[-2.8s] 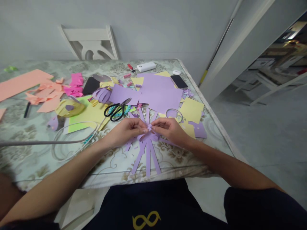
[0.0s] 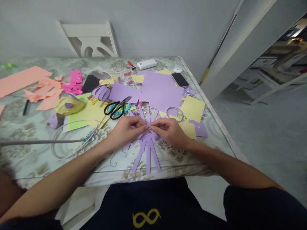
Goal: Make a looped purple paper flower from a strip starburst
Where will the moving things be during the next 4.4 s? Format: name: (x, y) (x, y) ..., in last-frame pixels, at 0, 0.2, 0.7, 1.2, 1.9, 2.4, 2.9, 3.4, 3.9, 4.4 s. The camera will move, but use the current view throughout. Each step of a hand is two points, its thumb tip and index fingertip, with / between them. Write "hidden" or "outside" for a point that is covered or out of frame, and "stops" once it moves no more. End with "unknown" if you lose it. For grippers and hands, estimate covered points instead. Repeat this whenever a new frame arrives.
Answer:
purple paper strip starburst: (148, 137) (148, 137) (148, 137) (148, 136) (148, 136) (148, 136) (148, 136) (149, 132) (146, 110) (151, 114)
white tape roll: (175, 114) (175, 114) (175, 114) (175, 114) (175, 114) (175, 114) (172, 114) (174, 110) (183, 102) (183, 102)
left hand: (149, 127)/(145, 131) (149, 126)/(146, 131) (150, 127)/(148, 131) (151, 128)/(148, 131) (150, 128)/(147, 132) (138, 114)/(140, 122) (141, 134)/(146, 135) (147, 130)/(149, 133) (132, 56)/(140, 69) (141, 75)/(147, 89)
right hand: (149, 128)/(148, 127) (151, 126)/(149, 127) (150, 126)/(150, 126) (151, 125)/(150, 127) (153, 121)/(152, 128) (161, 115)/(160, 113) (168, 118)/(164, 109) (170, 115)/(167, 105) (175, 104)/(175, 94) (174, 104)/(174, 95)

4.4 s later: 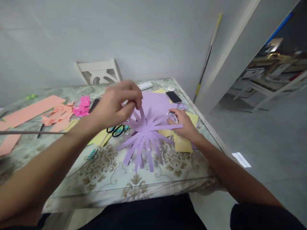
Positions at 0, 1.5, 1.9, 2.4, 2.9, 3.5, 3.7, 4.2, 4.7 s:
purple paper strip starburst: (145, 131) (149, 138) stops
white tape roll: (173, 118) (155, 131) (155, 132) (154, 132) (154, 134) (152, 139) (152, 139) (156, 130) (167, 126)
black-handled scissors: (118, 128) (123, 123) (123, 121) (132, 121) (139, 130) (141, 133) (141, 133) (131, 122) (123, 123)
left hand: (135, 103)/(140, 112) (121, 125)/(117, 124) (120, 125)/(116, 123) (131, 125)/(129, 124) (133, 134)/(133, 133) (136, 136)/(135, 137) (136, 136)/(134, 137) (127, 126)/(126, 126) (121, 124)/(118, 124)
right hand: (169, 120)/(169, 111) (157, 132)/(155, 122) (157, 131)/(153, 122) (156, 131)/(154, 119) (155, 133)/(153, 125) (153, 137)/(148, 129) (153, 138)/(148, 129) (158, 132)/(156, 122) (166, 128)/(162, 120)

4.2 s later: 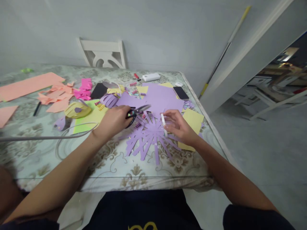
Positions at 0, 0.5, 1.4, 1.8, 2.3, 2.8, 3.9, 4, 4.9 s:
white tape roll: (164, 124) (173, 122) (178, 122) stops
black-handled scissors: (136, 112) (126, 112) (123, 114) stops
left hand: (131, 116)/(129, 116) (124, 113)/(121, 113) (151, 124)/(148, 128) (156, 149)/(158, 143) (154, 161)/(154, 158) (149, 159)/(145, 157) (146, 126)/(136, 123) (147, 126)/(138, 121) (147, 121)/(135, 113)
right hand: (164, 126)/(163, 115) (170, 123)/(167, 115) (161, 138)/(149, 121) (168, 126)/(163, 119) (163, 133)/(161, 129) (164, 132)/(165, 131) (164, 127)/(161, 126) (163, 127)/(160, 125) (162, 131)/(158, 127)

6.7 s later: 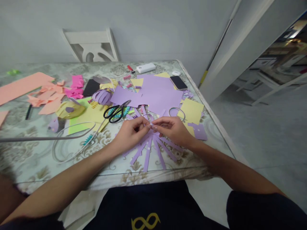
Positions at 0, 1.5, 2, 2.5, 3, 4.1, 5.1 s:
right hand: (152, 127)/(150, 124) (151, 129)/(154, 123) (151, 130)/(152, 130) (151, 129)/(153, 130) (153, 128)/(152, 128) (154, 128)/(152, 130) (154, 128)/(151, 130)

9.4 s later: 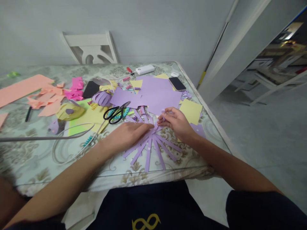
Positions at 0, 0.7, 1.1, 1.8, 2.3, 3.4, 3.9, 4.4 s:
left hand: (144, 131)/(151, 130) (148, 152)/(156, 148) (146, 155)/(148, 156) (146, 149)/(145, 147) (153, 148)/(147, 142) (155, 144)/(157, 141) (147, 147)/(152, 146) (155, 140)/(156, 141)

